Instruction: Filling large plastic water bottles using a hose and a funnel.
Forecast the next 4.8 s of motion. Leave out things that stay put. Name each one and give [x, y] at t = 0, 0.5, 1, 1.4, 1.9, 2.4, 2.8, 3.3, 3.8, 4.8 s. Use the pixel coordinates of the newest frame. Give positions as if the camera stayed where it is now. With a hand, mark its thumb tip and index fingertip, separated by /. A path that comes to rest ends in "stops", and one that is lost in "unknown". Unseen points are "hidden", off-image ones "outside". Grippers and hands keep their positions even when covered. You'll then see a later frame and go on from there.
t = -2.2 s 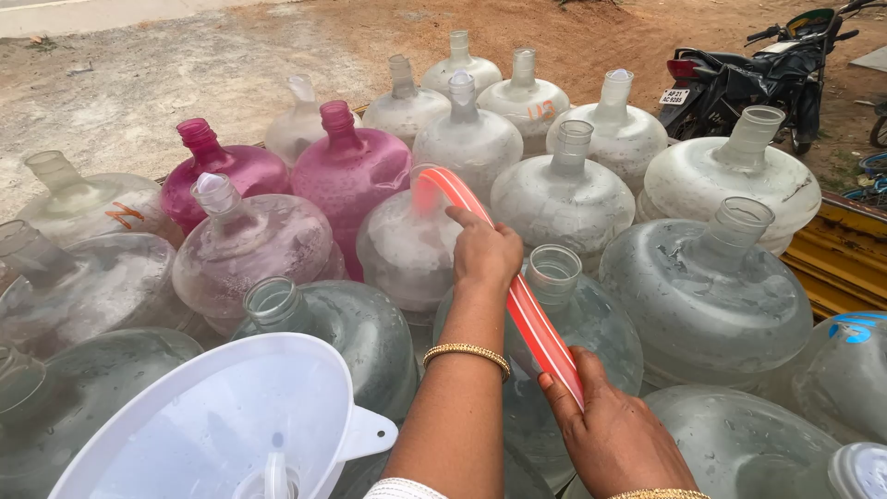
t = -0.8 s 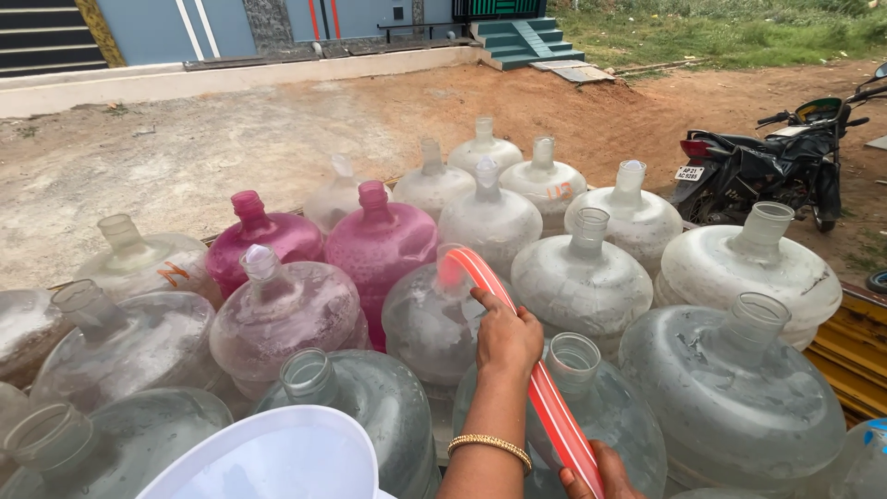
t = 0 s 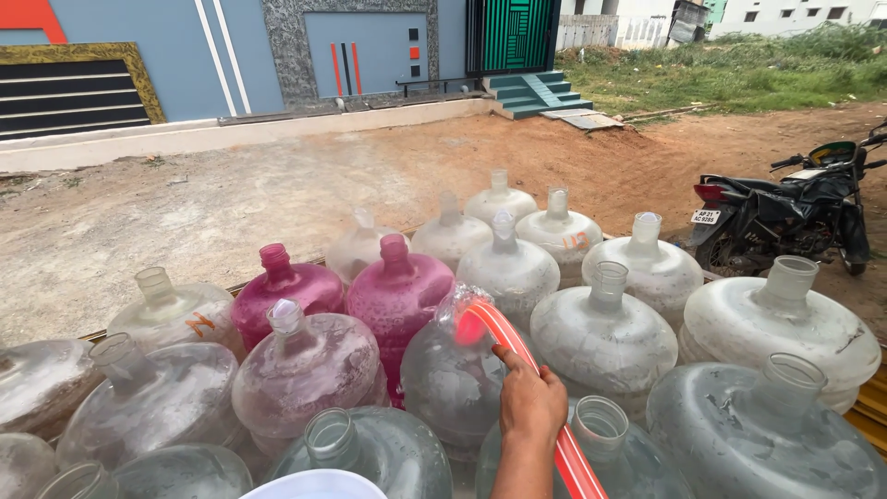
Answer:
red hose with white stripes: [565, 446] [703, 289] [704, 265] [667, 317] [651, 386] [666, 382] [664, 382] [666, 395] [669, 398] [681, 397]
left hand: [542, 368]/[484, 347] [660, 224]/[593, 220] [639, 230]/[658, 245] [637, 274]/[614, 279] [632, 304]/[578, 282] [635, 296]/[584, 272] [633, 292]/[577, 267] [651, 323]/[580, 280] [657, 344]/[599, 298] [678, 346]/[622, 293]

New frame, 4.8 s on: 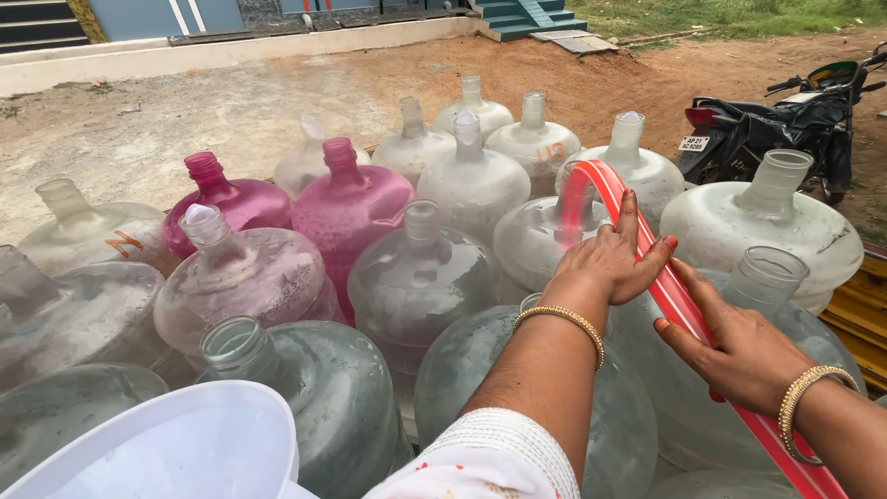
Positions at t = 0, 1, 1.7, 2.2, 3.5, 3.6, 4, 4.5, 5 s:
red hose with white stripes: [671, 294] [677, 295] [665, 303] [661, 308] [673, 316] [667, 317] [675, 312] [661, 296] [654, 292]
left hand: [676, 242]/[622, 190] [677, 248]/[600, 220] [661, 256]/[593, 229] [666, 257]/[583, 226] [671, 279]/[596, 235] [672, 278]/[596, 233] [675, 264]/[600, 227] [662, 250]/[597, 218] [654, 247]/[595, 213]
right hand: [658, 331]/[676, 259] [671, 349]/[697, 268] [661, 353]/[673, 270] [655, 355]/[669, 272] [666, 360]/[683, 289] [667, 366]/[683, 294] [671, 363]/[681, 278] [653, 348]/[665, 266] [651, 343]/[662, 262]

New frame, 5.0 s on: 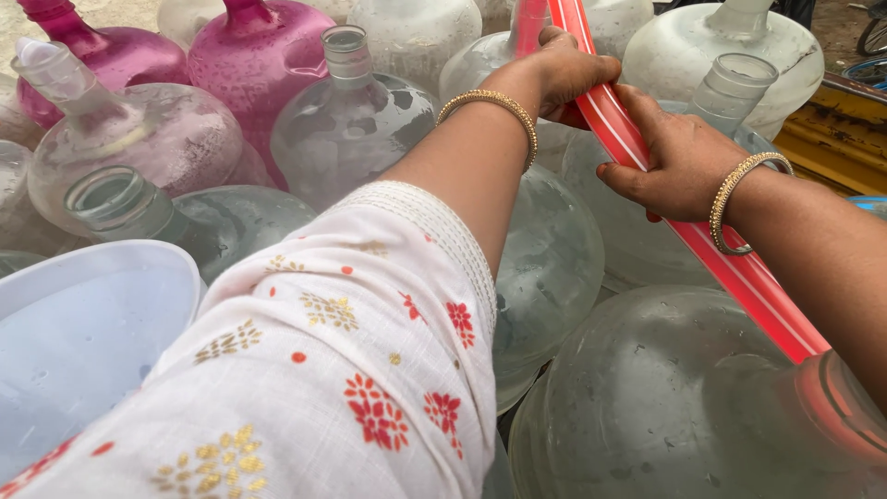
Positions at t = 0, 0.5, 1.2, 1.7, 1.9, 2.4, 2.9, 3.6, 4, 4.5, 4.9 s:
left hand: [615, 70]/[552, 40] [613, 69]/[550, 37] [609, 69]/[543, 32] [609, 70]/[546, 34] [613, 70]/[556, 40] [611, 65]/[543, 35] [611, 65]/[542, 32] [606, 63]/[559, 35] [600, 41]/[589, 54] [607, 43]/[590, 50] [606, 51]/[556, 35]

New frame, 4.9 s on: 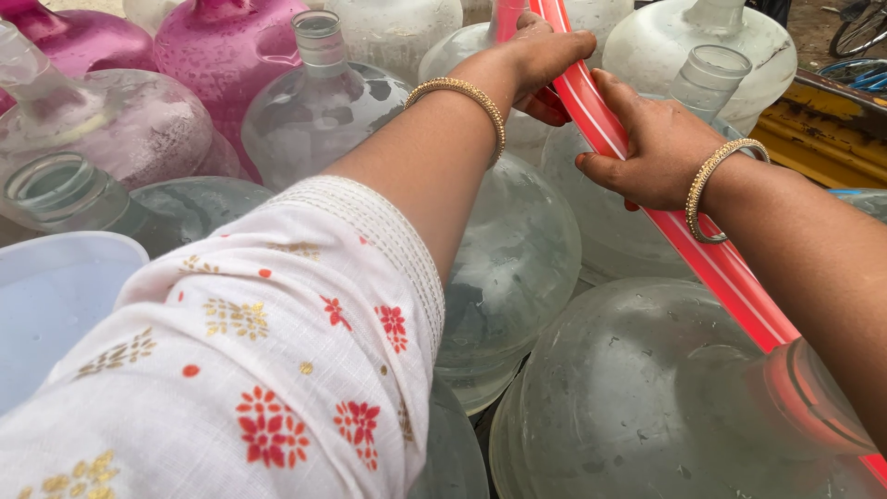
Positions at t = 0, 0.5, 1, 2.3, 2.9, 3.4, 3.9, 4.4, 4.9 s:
red hose with white stripes: [592, 114] [592, 113] [590, 108] [594, 111] [596, 112] [599, 117] [601, 120] [600, 125] [604, 127]
left hand: [588, 47]/[539, 31] [586, 48]/[539, 25] [585, 38]/[566, 34] [584, 37]/[560, 45] [588, 41]/outside [591, 47]/outside [592, 47]/outside [596, 51]/outside [600, 56]/outside

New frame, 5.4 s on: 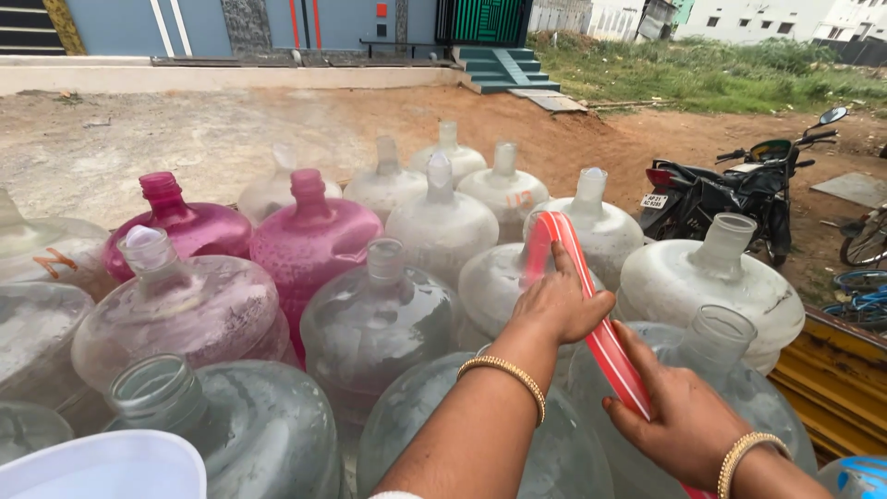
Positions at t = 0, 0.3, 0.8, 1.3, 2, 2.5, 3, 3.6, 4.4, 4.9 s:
red hose with white stripes: [615, 367] [615, 364] [617, 364] [612, 352] [616, 351] [618, 350] [615, 350] [616, 351] [612, 342] [612, 342]
right hand: [609, 410]/[618, 319] [604, 406]/[616, 313] [604, 406]/[617, 312] [604, 398]/[616, 307] [603, 398]/[620, 309] [598, 396]/[621, 308] [599, 399]/[620, 311] [601, 398]/[619, 310] [595, 392]/[613, 306] [593, 392]/[615, 307]

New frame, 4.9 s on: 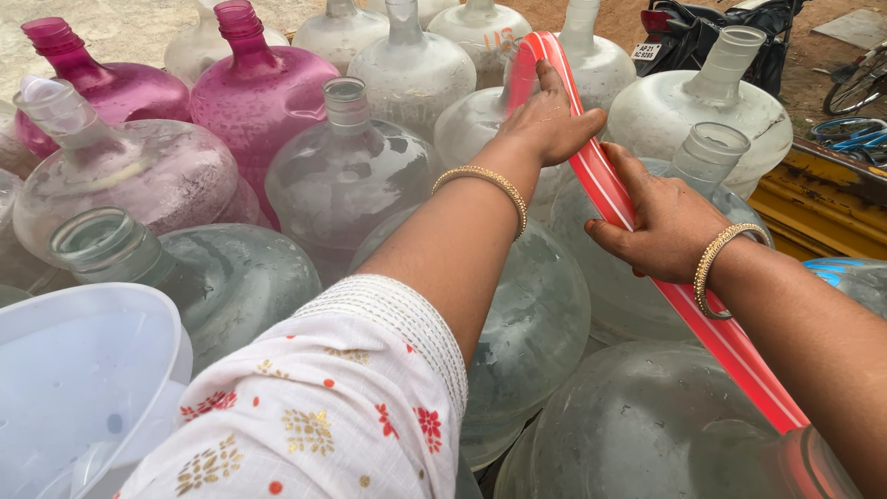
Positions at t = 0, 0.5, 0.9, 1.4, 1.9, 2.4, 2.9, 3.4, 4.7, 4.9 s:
red hose with white stripes: [600, 183] [602, 185] [598, 190] [597, 204] [596, 208] [594, 201] [592, 211] [590, 213] [566, 216] [565, 215]
left hand: [595, 124]/[529, 60] [594, 125]/[530, 61] [592, 128]/[529, 65] [590, 134]/[525, 71] [590, 135]/[526, 72] [591, 134]/[524, 70] [589, 148]/[523, 78] [585, 153]/[521, 81] [571, 165]/[512, 85] [567, 165]/[508, 87]
right hand: [579, 231]/[607, 142] [584, 232]/[609, 145] [580, 235]/[605, 149] [582, 242]/[607, 152] [588, 243]/[609, 157] [576, 240]/[600, 153] [581, 252]/[605, 163] [578, 256]/[599, 165] [566, 289]/[597, 177] [570, 295]/[596, 186]

